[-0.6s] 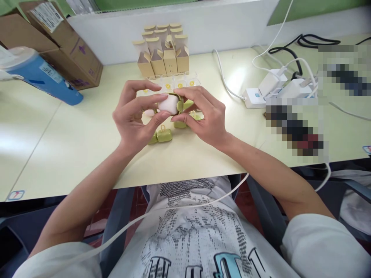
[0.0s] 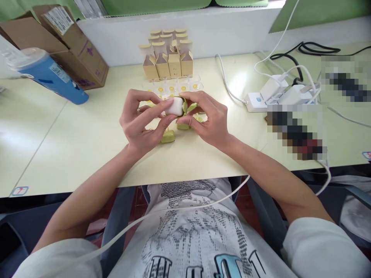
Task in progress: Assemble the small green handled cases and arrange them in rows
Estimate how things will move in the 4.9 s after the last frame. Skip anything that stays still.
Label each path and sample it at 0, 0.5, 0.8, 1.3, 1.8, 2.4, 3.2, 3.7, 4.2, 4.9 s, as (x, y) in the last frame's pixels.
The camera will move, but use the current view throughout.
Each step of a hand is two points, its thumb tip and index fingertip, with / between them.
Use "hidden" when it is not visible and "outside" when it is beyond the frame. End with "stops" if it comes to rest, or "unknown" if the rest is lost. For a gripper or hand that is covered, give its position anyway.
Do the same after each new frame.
small green handled case: (182, 107) (182, 107) (183, 108) (177, 109) (179, 113) (154, 111) (152, 120) stops
left hand: (173, 123)/(167, 102) (174, 118)/(168, 101) (177, 116)/(169, 103) (176, 121)/(169, 105) (171, 120)/(170, 102) (132, 100)/(134, 97) (143, 104)/(142, 106) (133, 99)/(130, 113) (130, 94)/(134, 114) (135, 103)/(138, 108)
right hand: (176, 121)/(175, 97) (174, 122)/(175, 100) (176, 123)/(178, 101) (176, 123)/(173, 101) (173, 127)/(176, 103) (147, 121)/(146, 111) (143, 120)/(150, 116) (208, 92)/(210, 102) (208, 110)/(201, 99) (214, 99)/(213, 98)

